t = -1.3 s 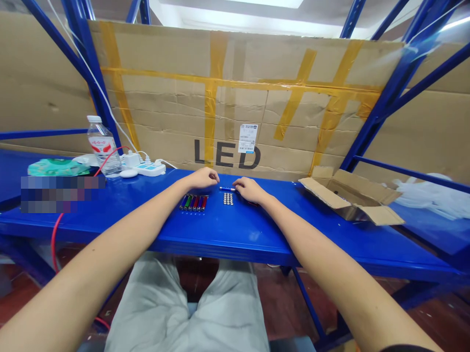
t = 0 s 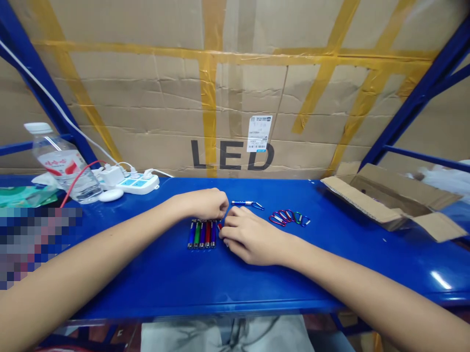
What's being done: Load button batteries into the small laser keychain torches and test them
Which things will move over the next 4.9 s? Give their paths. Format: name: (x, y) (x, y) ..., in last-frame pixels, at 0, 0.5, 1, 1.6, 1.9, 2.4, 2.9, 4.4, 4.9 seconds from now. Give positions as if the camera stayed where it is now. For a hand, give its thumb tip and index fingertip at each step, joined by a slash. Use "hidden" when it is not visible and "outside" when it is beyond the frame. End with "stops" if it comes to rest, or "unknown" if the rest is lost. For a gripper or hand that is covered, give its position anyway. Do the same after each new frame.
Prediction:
red laser keychain torch: (220, 229) (265, 212) (269, 198) (268, 190) (265, 200) (266, 202) (264, 204) (261, 208) (264, 205)
left hand: (220, 213)/(219, 220) (224, 212)/(223, 219) (228, 213)/(229, 217) (232, 215)/(231, 219) (233, 213)/(232, 216) (246, 223)/(244, 229) (239, 227)/(241, 231) (255, 209)/(259, 210) (244, 230)/(243, 231)
right hand: (226, 241)/(226, 243) (265, 215)/(257, 214) (276, 200)/(267, 201) (267, 192)/(260, 190) (263, 203)/(259, 203) (266, 206)/(262, 208) (265, 210)/(260, 211) (257, 214)/(250, 212) (262, 209)/(255, 208)

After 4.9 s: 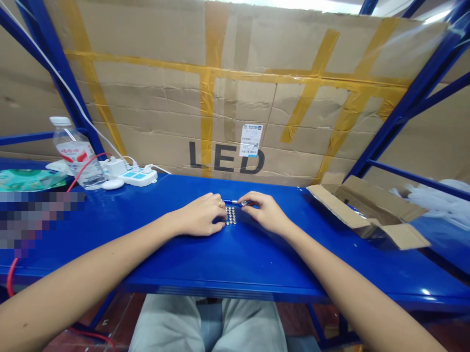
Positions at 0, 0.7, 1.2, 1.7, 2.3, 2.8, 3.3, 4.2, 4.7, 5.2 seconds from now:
left hand: (225, 223)/(224, 225) (232, 207)/(235, 207) (232, 208)/(237, 207) (229, 223)/(224, 224) (222, 228)/(218, 231) (234, 209)/(235, 209) (228, 204)/(235, 201) (233, 201)/(232, 203) (237, 204)/(235, 206) (237, 205)/(235, 208)
right hand: (244, 207)/(237, 205) (239, 213)/(234, 213) (241, 211)/(236, 210) (245, 208)/(240, 208) (245, 208)/(239, 208) (240, 214)/(235, 215) (239, 211)/(235, 210) (241, 206)/(230, 205) (245, 205)/(240, 204) (241, 206)/(238, 211)

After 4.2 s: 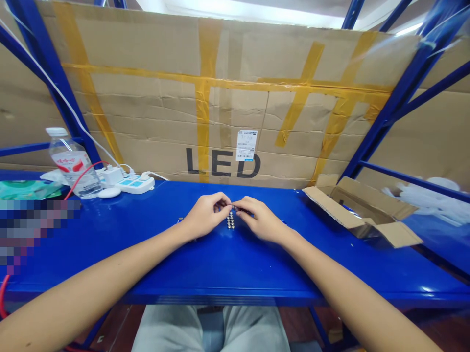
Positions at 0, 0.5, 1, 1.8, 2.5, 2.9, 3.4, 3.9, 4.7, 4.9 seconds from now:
red laser keychain torch: (238, 208) (242, 209) (237, 208) (239, 211) (235, 208) (225, 204) (221, 205) (220, 206) (225, 209) (226, 208)
red carabiner clip: hidden hidden hidden hidden (256, 223) (256, 223) (252, 230) (252, 217) (241, 208) (236, 207)
left hand: (230, 206)/(230, 208) (235, 208)/(233, 211) (235, 210)/(233, 213) (233, 211)/(233, 214) (229, 209)/(229, 210) (220, 195)/(219, 197) (220, 192)/(220, 194) (221, 193)/(221, 195) (228, 203)/(230, 203) (231, 209)/(235, 203)
right hand: (239, 211)/(228, 210) (242, 210)/(238, 209) (239, 211)/(236, 215) (240, 212)/(234, 213) (243, 204)/(238, 198) (256, 214)/(263, 221) (259, 236)/(256, 236) (252, 216)/(256, 222) (240, 213)/(237, 209) (238, 210)/(231, 207)

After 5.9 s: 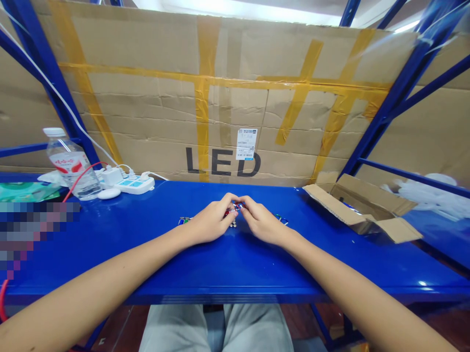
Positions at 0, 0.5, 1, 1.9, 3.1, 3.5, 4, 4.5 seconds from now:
red laser keychain torch: (231, 208) (231, 209) (227, 201) (243, 200) (248, 199) stops
left hand: (237, 213)/(242, 204) (236, 210)/(237, 195) (231, 200)/(230, 201) (220, 181)/(230, 187) (205, 172)/(228, 184) (205, 172)/(227, 183) (203, 173)/(225, 184) (202, 172)/(223, 183)
right hand: (241, 208)/(234, 207) (239, 207)/(234, 202) (245, 202)/(240, 201) (246, 199)/(245, 207) (253, 198)/(251, 206) stops

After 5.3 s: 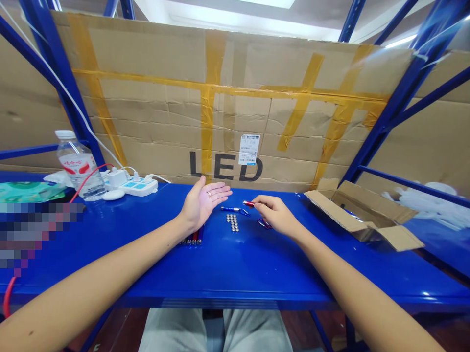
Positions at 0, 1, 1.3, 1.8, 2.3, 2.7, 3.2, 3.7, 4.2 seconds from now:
red laser keychain torch: (250, 203) (256, 201) (256, 201) (257, 200) (256, 199) (257, 200) (257, 198) (258, 198) (234, 199)
left hand: (205, 174)/(226, 182) (206, 175)/(228, 184) (207, 176)/(228, 185) (208, 177)/(228, 186) (209, 177)/(228, 186) (209, 177)/(229, 187) (210, 177)/(229, 187) (210, 176)/(230, 187) (231, 203)/(235, 201)
right hand: (254, 203)/(250, 209) (258, 202)/(254, 208) (258, 202)/(254, 207) (259, 201)/(256, 205) (258, 201)/(255, 206) (258, 200)/(256, 205) (258, 198)/(256, 204) (258, 198)/(256, 203) (235, 198)/(234, 206)

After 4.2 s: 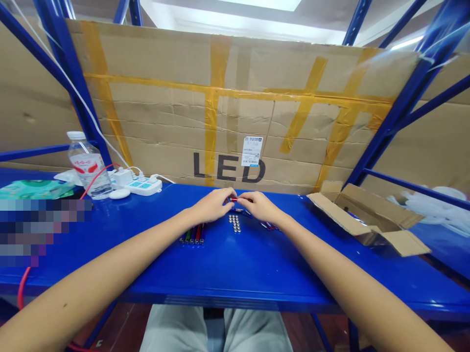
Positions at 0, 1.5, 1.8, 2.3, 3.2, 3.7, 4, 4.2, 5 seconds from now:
red laser keychain torch: (236, 199) (234, 208) stops
dark blue laser torch body: (203, 233) (203, 233) (203, 233) (203, 233) (203, 233) (213, 237) (224, 242) (234, 245) (259, 207)
left hand: (234, 204)/(237, 202) (227, 204)/(228, 208) (231, 207)/(230, 208) (232, 208)/(230, 208) (209, 208)/(210, 211) (206, 221)/(206, 222) (212, 224)/(211, 225) (218, 230)/(216, 230) (236, 226)/(237, 230)
right hand: (238, 199)/(236, 207) (245, 207)/(242, 207) (245, 210)/(241, 209) (248, 212)/(241, 208) (234, 214)/(225, 217) (218, 234)/(207, 239) (227, 248)/(223, 257) (238, 249)/(237, 251) (255, 214)/(251, 210)

